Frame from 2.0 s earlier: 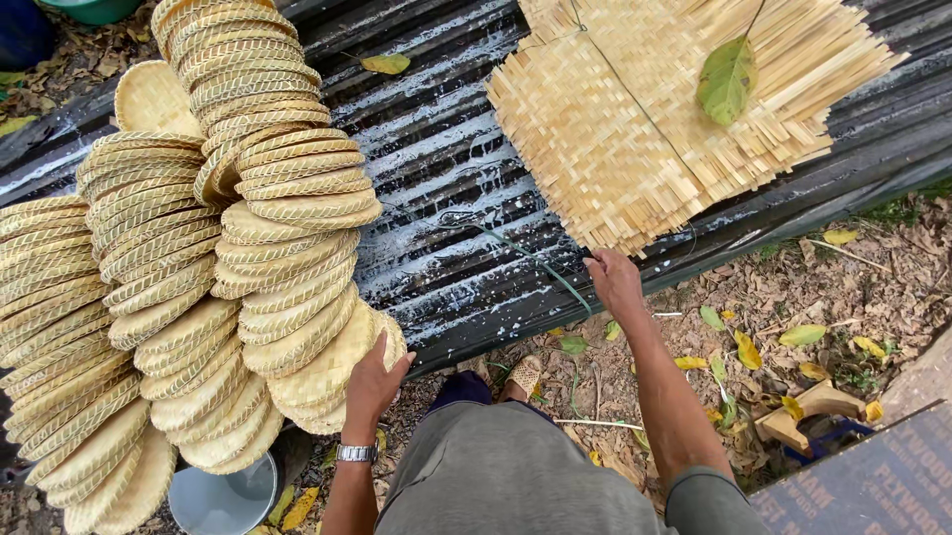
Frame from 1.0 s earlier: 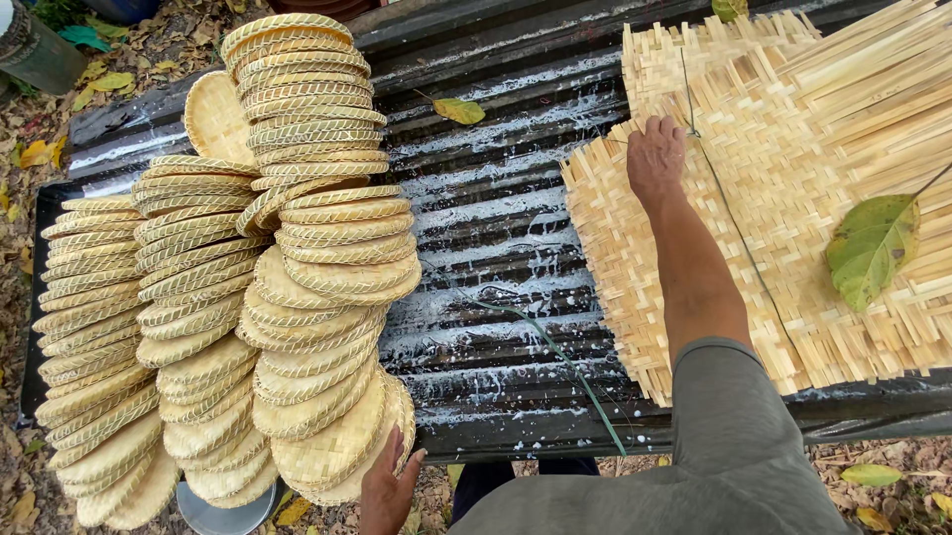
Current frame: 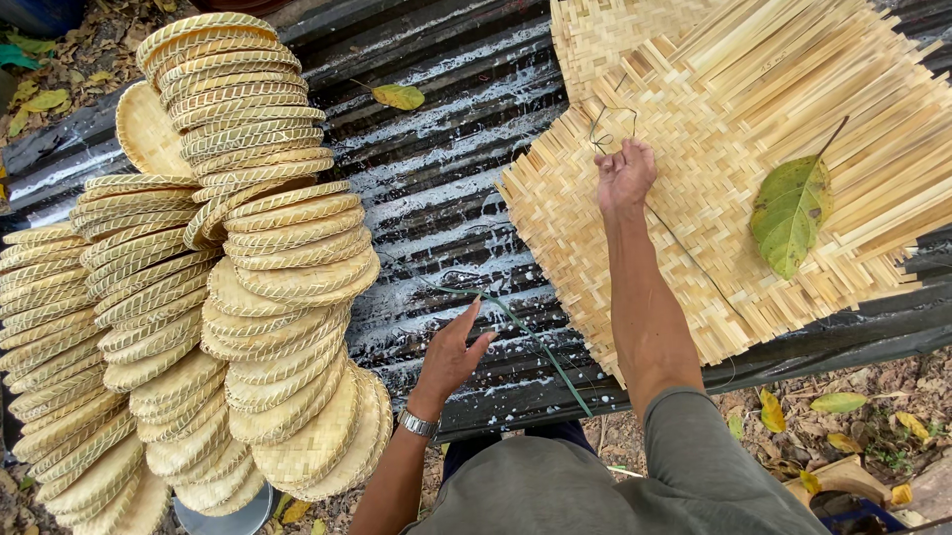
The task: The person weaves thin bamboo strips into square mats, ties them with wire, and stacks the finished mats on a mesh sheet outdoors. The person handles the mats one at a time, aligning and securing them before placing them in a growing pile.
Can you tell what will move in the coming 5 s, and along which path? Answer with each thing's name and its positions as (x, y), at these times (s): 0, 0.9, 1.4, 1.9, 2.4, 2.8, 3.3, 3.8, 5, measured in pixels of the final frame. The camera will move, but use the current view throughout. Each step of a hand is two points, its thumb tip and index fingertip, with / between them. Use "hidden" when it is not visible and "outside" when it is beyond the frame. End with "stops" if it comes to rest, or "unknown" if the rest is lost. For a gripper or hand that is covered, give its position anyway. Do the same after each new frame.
thin tie wire: (654, 215) (626, 169) (610, 181) (620, 182) (610, 179) (621, 191) hidden hidden hidden
large green leaf: (790, 214) (790, 214) (790, 214) (790, 214) (790, 214) (790, 214) (790, 214) (781, 198) (825, 477)
left hand: (492, 337)/(476, 301) (599, 135)/(595, 129) (573, 159)/(568, 162) (581, 104)/(583, 118) (551, 124)/(541, 141) (503, 135)/(484, 114) (453, 304)/(450, 292) (457, 322)/(452, 310) (430, 359)/(427, 349)
right hand: (629, 141)/(629, 146) (656, 137)/(656, 138) (655, 141)/(653, 144) (653, 150)/(646, 152) (630, 161)/(648, 145) (627, 194)/(625, 208) outside (751, 256)/(789, 229) (775, 315)/(760, 302)

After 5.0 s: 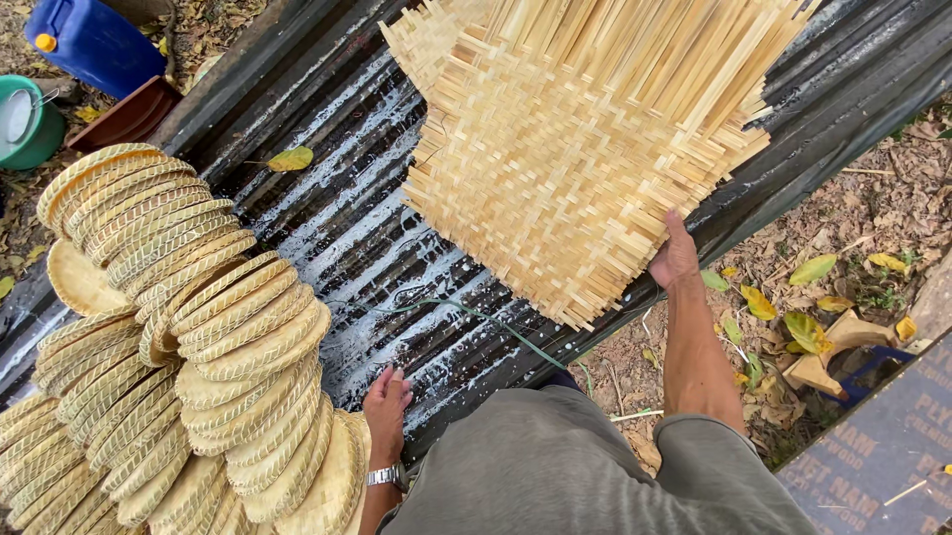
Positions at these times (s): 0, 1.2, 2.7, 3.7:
stack of woven bamboo mats: (573, 149) (576, 146) (444, 41) (459, 86)
left hand: (397, 374)/(394, 367) (504, 306)/(499, 277) (376, 154)/(318, 72) (343, 226)/(338, 221)
right hand: (667, 210)/(656, 205) (633, 209)/(651, 207) (445, 125)/(462, 105) (484, 124)/(424, 106)

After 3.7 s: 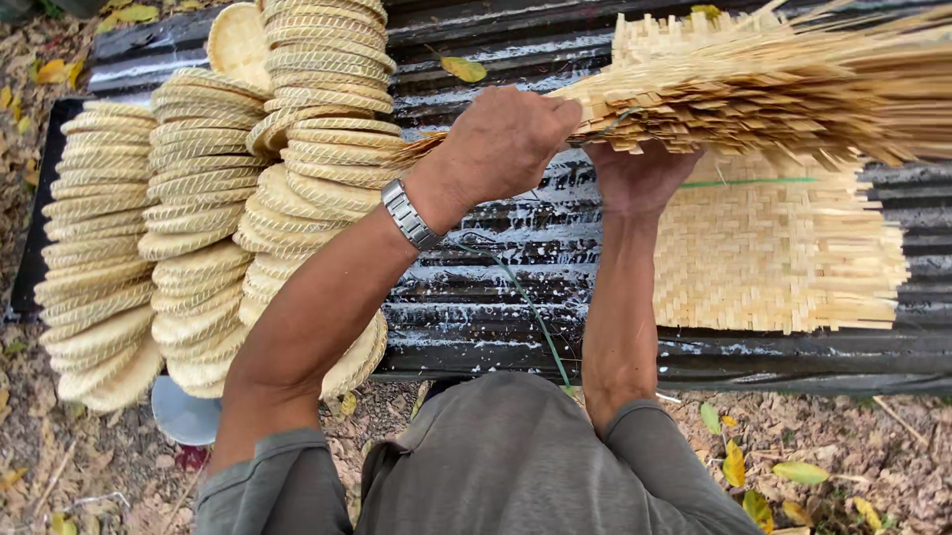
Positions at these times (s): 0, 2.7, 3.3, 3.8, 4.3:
stack of woven bamboo mats: (699, 97) outside outside outside outside
left hand: (551, 134)/(554, 127) outside outside outside outside
right hand: (702, 139)/(657, 93) outside outside outside unknown

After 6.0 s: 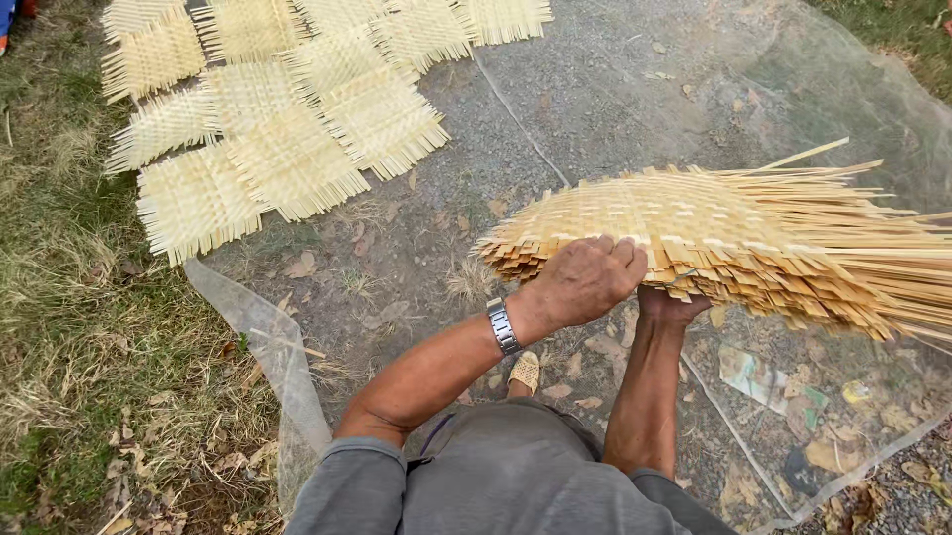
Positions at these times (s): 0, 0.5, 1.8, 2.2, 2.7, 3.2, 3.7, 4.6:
stack of woven bamboo mats: (699, 241) (578, 116) (472, 157) (472, 157) (466, 147) (463, 156) stops
left hand: (619, 269)/(625, 258) (527, 139)/(527, 132) (477, 194)/(472, 186) (480, 194)/(459, 182) (465, 175)/(445, 181) (466, 177)/(437, 188) (463, 178)/(435, 167) (453, 198)/(430, 172)
right hand: (725, 270)/(697, 234) (589, 141)/(566, 131) (496, 159)/(485, 181) (490, 161)/(497, 188) (476, 160)/(482, 186) (480, 179)/(475, 195) (492, 180)/(489, 193) (489, 180)/(509, 169)

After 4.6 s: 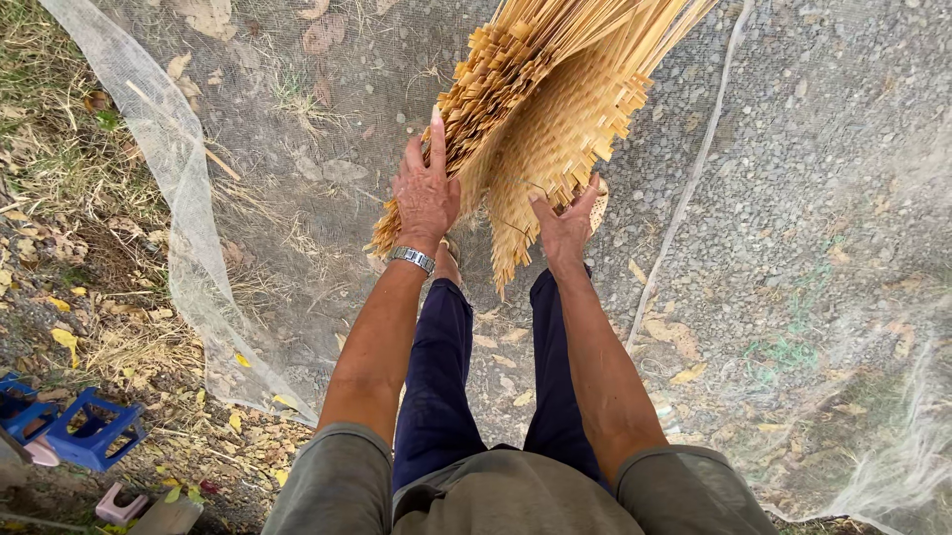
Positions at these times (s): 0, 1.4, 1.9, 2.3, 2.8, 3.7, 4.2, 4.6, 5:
stack of woven bamboo mats: (533, 104) (526, 95) (532, 100) (547, 115) (561, 122) (576, 139) (583, 129) (560, 115) (565, 126)
left hand: (454, 183)/(431, 118) (504, 193)/(464, 131) (494, 184)/(463, 130) (492, 183)/(459, 128) (490, 181)/(522, 150) (492, 188)/(485, 130) (490, 181)/(471, 135) (508, 202)/(477, 129) (509, 200)/(475, 121)
right hand: (534, 195)/(592, 173) (551, 165)/(541, 153) (552, 179)/(544, 179) (583, 187)/(590, 174) (578, 201)/(570, 199) (620, 211)/(612, 214) (584, 192)/(584, 192) (550, 161)/(543, 165) (546, 213)/(545, 201)

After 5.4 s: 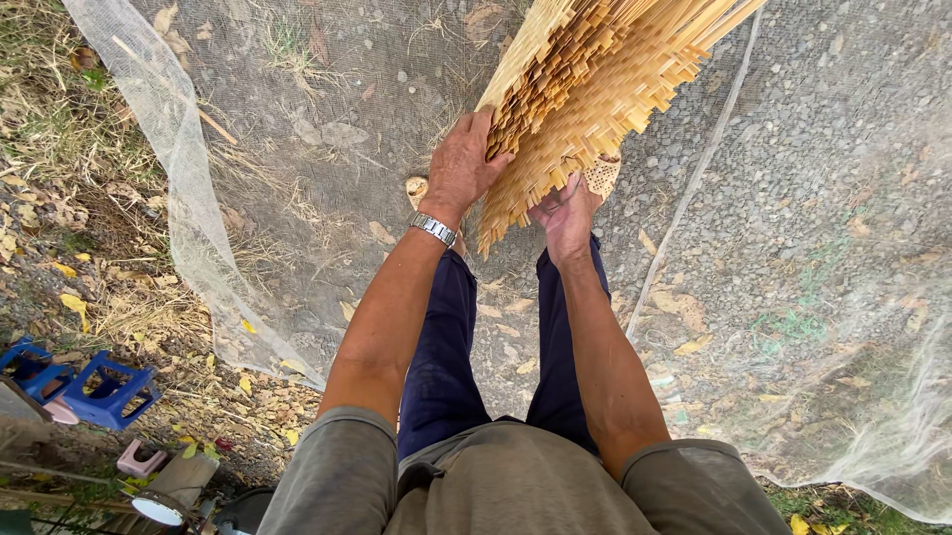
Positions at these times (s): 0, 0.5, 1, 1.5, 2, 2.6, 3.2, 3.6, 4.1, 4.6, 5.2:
stack of woven bamboo mats: (580, 92) (556, 64) (558, 59) (518, 91) (453, 125) (456, 122) (452, 128) (453, 133) (456, 122) (455, 122) (462, 124)
left hand: (511, 162)/(488, 105) (518, 191)/(499, 110) (503, 173)/(486, 114) (454, 163)/(456, 142) (447, 191)/(362, 183) (451, 147)/(437, 157) (445, 153)/(442, 152) (468, 142)/(436, 176) (475, 149)/(433, 179) (464, 157)/(443, 160) (475, 158)/(430, 161)
right hand: (579, 174)/(568, 183) (526, 163)/(536, 132) (539, 113)/(493, 75) (516, 140)/(515, 136) (484, 186)/(493, 173) (484, 181)/(481, 131) (471, 157)/(479, 143) (487, 94)/(512, 109) (486, 131)/(487, 90) (489, 176)/(492, 139) (591, 241)/(617, 154)

